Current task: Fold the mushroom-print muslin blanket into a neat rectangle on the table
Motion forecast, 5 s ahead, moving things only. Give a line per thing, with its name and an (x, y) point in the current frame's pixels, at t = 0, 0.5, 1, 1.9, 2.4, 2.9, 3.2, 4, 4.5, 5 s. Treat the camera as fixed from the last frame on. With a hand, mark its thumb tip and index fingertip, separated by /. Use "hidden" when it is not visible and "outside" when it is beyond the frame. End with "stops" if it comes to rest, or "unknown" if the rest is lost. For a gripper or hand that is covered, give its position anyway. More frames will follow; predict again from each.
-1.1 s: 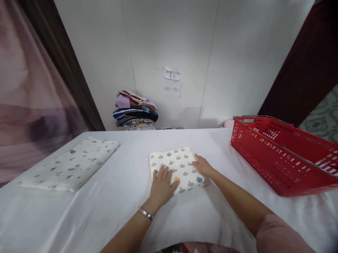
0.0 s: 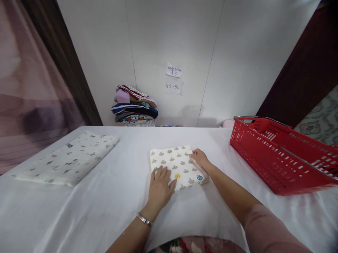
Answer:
left hand: (175, 180)/(172, 171) (174, 180)/(172, 171) (171, 181)/(170, 173) (155, 152)/(153, 149) (157, 152)/(157, 153) (157, 152)/(157, 153) (159, 151)/(158, 151) (171, 194)/(174, 182) (167, 193)/(174, 181) unknown
right hand: (191, 155)/(192, 154) (194, 154)/(194, 157) (191, 155)/(193, 158) (186, 146)/(187, 145) (187, 146)/(187, 148) (176, 153)/(174, 146) (176, 156)/(174, 149) (214, 173)/(211, 174) (205, 175)/(207, 175) (204, 173)/(204, 173)

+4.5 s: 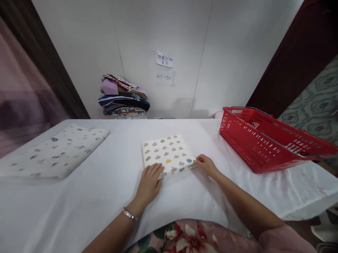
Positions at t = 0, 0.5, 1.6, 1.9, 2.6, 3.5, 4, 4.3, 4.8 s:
right hand: (195, 161)/(196, 162) (194, 160)/(193, 160) (192, 158)/(195, 160) (193, 158)/(195, 161) (190, 153)/(190, 156) (187, 157)/(188, 155) (189, 153)/(187, 154) stops

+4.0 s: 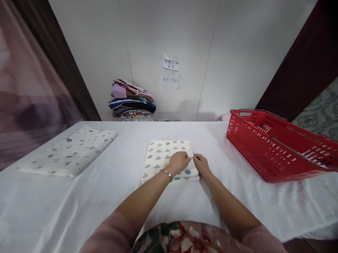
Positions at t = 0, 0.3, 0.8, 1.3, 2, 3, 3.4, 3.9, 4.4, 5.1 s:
white mushroom-print muslin blanket: (168, 158) (169, 159) (169, 159) (169, 158) (169, 159) (171, 161) (171, 162) (172, 162) (171, 161) (166, 165)
left hand: (189, 159)/(186, 160) (191, 158)/(187, 156) (191, 159)/(187, 157) (191, 157)/(189, 159) (183, 157)/(185, 154) (168, 150)/(165, 144) (166, 149)/(163, 143) (158, 157)/(157, 150) (148, 177)/(151, 163) unknown
right hand: (194, 157)/(192, 157) (194, 158)/(192, 159) (194, 158)/(192, 159) (194, 158)/(192, 158) (191, 160)/(192, 154) (171, 151)/(176, 143) (172, 151)/(176, 144) (177, 160)/(177, 152) (183, 182)/(178, 168) (179, 154)/(182, 148)

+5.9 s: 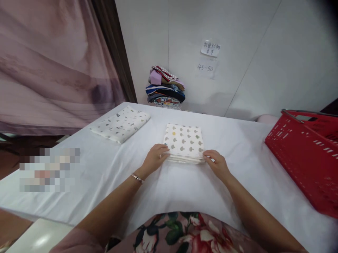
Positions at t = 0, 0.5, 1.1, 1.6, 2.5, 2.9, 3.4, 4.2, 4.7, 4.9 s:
left hand: (168, 153)/(170, 150) (175, 155)/(178, 155) (174, 154)/(175, 156) (173, 156)/(175, 157) (179, 157)/(179, 156) (180, 157)/(181, 155) (180, 155)/(182, 155) (181, 160)/(181, 160) (182, 158)/(182, 158) (181, 157)/(182, 157)
right hand: (205, 156)/(202, 155) (200, 157)/(196, 156) (200, 158)/(196, 157) (200, 161)/(195, 160) (199, 158)/(195, 159) (199, 158)/(197, 160) (196, 157)/(194, 157) (194, 163)/(194, 162) (197, 161)/(194, 163) (200, 158)/(195, 157)

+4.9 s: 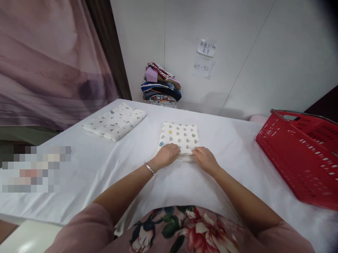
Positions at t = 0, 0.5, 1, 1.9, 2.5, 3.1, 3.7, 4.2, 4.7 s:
left hand: (178, 154)/(179, 154) (177, 156)/(178, 156) (174, 153)/(178, 151) (177, 157)/(179, 156) (177, 157)/(178, 158) (181, 157)/(181, 157) (181, 158)/(178, 160) (156, 150)/(157, 152) (161, 156)/(162, 153)
right hand: (196, 155)/(192, 154) (197, 159)/(191, 157) (199, 158)/(192, 156) (198, 158)/(193, 156) (198, 157)/(193, 156) (190, 156)/(188, 156) (190, 159)/(187, 161) stops

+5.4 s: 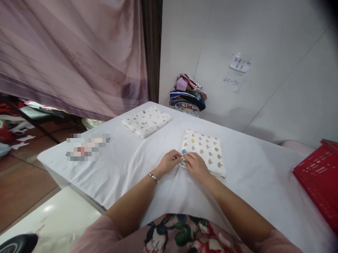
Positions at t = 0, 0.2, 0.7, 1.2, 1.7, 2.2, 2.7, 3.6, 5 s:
right hand: (187, 161)/(182, 157) (185, 161)/(182, 158) (186, 159)/(182, 158) (186, 158)/(182, 158) (186, 160)/(183, 153) (189, 162)/(186, 162) (191, 160)/(186, 158) (185, 160)/(181, 162) (198, 165)/(192, 161)

